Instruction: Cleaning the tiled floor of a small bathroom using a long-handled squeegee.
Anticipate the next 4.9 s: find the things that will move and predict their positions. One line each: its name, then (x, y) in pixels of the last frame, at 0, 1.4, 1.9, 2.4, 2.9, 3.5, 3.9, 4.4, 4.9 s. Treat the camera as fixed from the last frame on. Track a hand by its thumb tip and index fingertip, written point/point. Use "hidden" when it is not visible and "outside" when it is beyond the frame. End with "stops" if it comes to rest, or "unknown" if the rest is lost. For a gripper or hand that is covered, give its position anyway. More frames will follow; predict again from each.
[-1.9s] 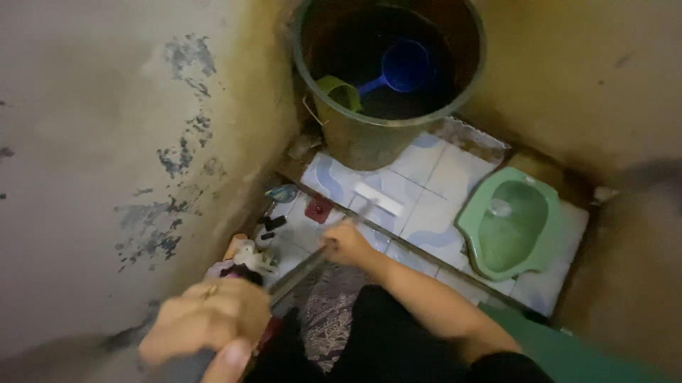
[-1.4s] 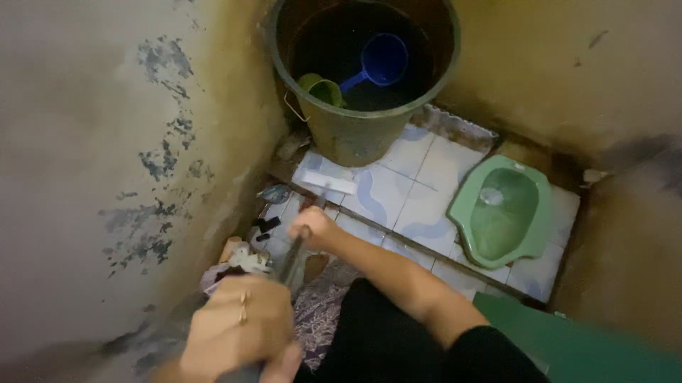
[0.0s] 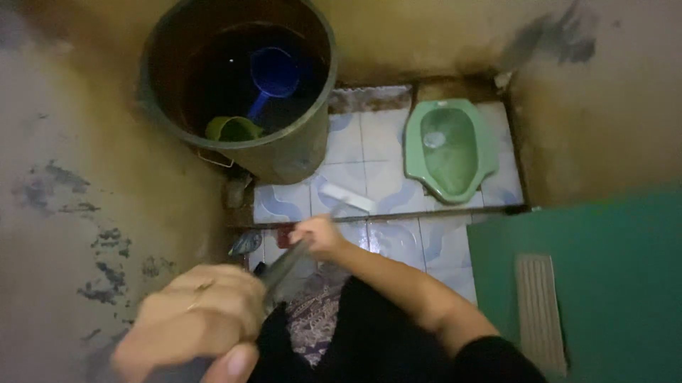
long-handled squeegee with white head and grey grip: (299, 248) (395, 215) (407, 219) (341, 250) (395, 245) (427, 240) (374, 249) (331, 200) (316, 174)
left hand: (260, 338)/(235, 347) (364, 269)/(346, 275) (420, 290)/(394, 295) (245, 357)/(248, 346) (381, 343)/(366, 341) (470, 325)/(445, 331) (453, 320)/(434, 339) (327, 214)/(310, 223) (308, 178)/(278, 183)
right hand: (299, 239)/(301, 239) (367, 225)/(366, 212) (381, 227)/(380, 222) (325, 254)/(321, 251) (368, 249)/(365, 242) (394, 233)/(400, 232) (349, 240)/(353, 236) (322, 210)/(322, 205) (322, 189)/(317, 185)

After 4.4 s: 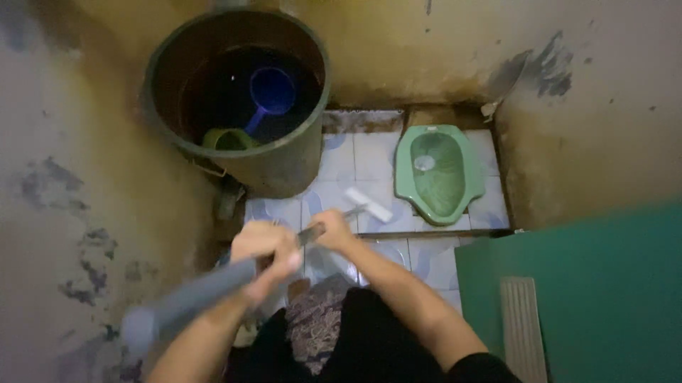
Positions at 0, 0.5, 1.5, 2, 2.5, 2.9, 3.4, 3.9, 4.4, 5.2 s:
long-handled squeegee with white head and grey grip: (313, 232) (301, 205) (324, 197) (304, 198) (306, 177) (339, 169) (382, 175) (316, 195) (342, 180) (362, 182)
left hand: (300, 255)/(283, 263) (284, 217)/(254, 221) (285, 196)/(267, 204) (267, 206)/(243, 207) (292, 155)/(272, 167) (318, 160)/(302, 175) (393, 183)/(367, 186) (371, 188)/(346, 198) (344, 202)/(311, 209) (361, 210)/(323, 187)
right hand: (307, 237)/(309, 231) (309, 214)/(305, 210) (336, 207)/(334, 202) (304, 206)/(312, 206) (311, 195)/(314, 191) (328, 166)/(345, 175) (359, 176)/(368, 185) (286, 205)/(302, 216) (317, 178)/(330, 195) (333, 181)/(346, 195)

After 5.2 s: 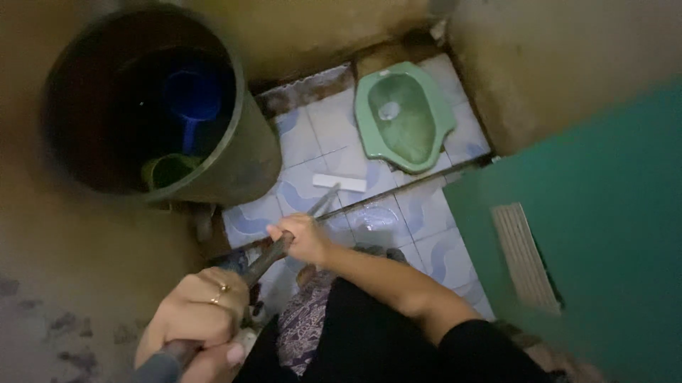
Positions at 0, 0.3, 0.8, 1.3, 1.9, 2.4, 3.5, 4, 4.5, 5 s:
long-handled squeegee with white head and grey grip: (281, 245) (354, 248) (428, 279) (423, 278) (468, 304) (518, 359) (502, 362) (503, 296) (460, 214) (431, 219)
left hand: (237, 353)/(190, 339) (303, 334)/(271, 311) (426, 311)/(402, 296) (435, 295)/(417, 278) (529, 342)/(519, 313) outside outside (558, 340)/(546, 308) (487, 271)/(477, 255) (440, 228)/(419, 213)
right hand: (268, 230)/(289, 236) (342, 230)/(352, 241) (415, 252)/(416, 266) (399, 267)/(401, 260) (432, 281)/(430, 287) (480, 315)/(467, 317) (470, 323)/(465, 325) (467, 268)/(467, 272) (444, 198)/(421, 198) (414, 217)/(418, 222)

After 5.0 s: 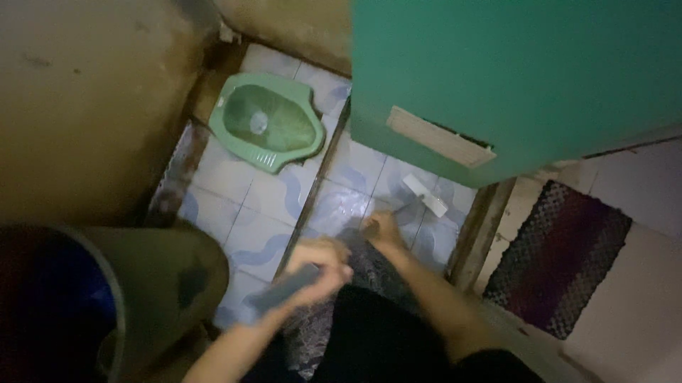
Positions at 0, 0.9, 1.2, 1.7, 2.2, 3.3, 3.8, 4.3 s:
long-handled squeegee with white head and grey grip: (362, 233) (230, 215) (238, 163) (266, 69) (272, 22) (267, 31) (288, 14) (290, 7)
left hand: (347, 270)/(319, 271) (168, 324)/(140, 336) (177, 236)/(162, 251) (252, 103)/(219, 119) (252, 10)/(233, 30) (265, 24)/(255, 46) (297, 0)/(281, 7) outside/(269, 3)
right hand: (362, 225)/(368, 227) (253, 205)/(248, 210) (253, 170)/(253, 169) (272, 90)/(280, 91) (274, 45)/(292, 46) (272, 56)/(283, 51) (297, 31)/(304, 35) (296, 27)/(307, 33)

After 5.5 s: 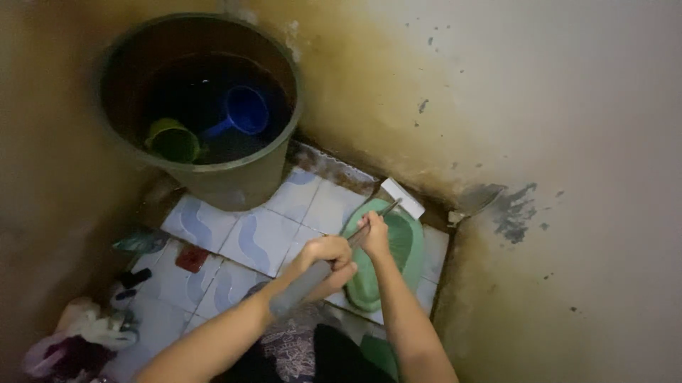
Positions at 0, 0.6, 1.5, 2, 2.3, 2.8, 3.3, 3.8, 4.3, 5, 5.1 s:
long-handled squeegee with white head and grey grip: (359, 235) (289, 260) (190, 267) (240, 272) (205, 274) (197, 301) (237, 276) (199, 302) (188, 311) (197, 312) (217, 288)
left hand: (352, 268)/(330, 268) (236, 320)/(223, 316) (109, 329)/(68, 329) (198, 332)/(169, 345) (107, 330)/(102, 342) (101, 378)/outside (183, 327)/(191, 328) (118, 379)/(130, 378) outside outside (158, 363)/(167, 361)
right hand: (362, 219)/(364, 218) (314, 233)/(316, 237) (233, 252)/(230, 247) (262, 256)/(271, 252) (232, 262)/(232, 261) (225, 290)/(224, 283) (249, 260)/(259, 258) (228, 285)/(219, 284) (210, 290)/(220, 288) (226, 292)/(223, 292) (242, 268)/(239, 269)

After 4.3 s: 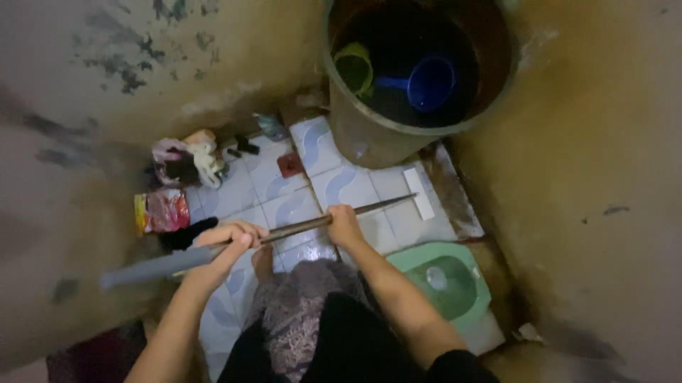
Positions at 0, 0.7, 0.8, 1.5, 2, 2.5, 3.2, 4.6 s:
long-handled squeegee with white head and grey grip: (319, 222) (315, 225) (336, 218) (331, 216) (256, 250) (224, 264) (183, 282) (78, 241)
left hand: (251, 236)/(250, 248) (244, 255)/(248, 262) (282, 245)/(285, 248) (278, 240)/(281, 242) (165, 281)/(172, 292) (134, 298)/(146, 300) (87, 320)/(98, 328) outside
right hand: (325, 213)/(333, 218) (329, 223)/(326, 220) (349, 213)/(346, 212) (341, 213)/(341, 212) (276, 246)/(277, 243) (260, 249)/(263, 245) (225, 263)/(224, 258) (135, 228)/(144, 223)

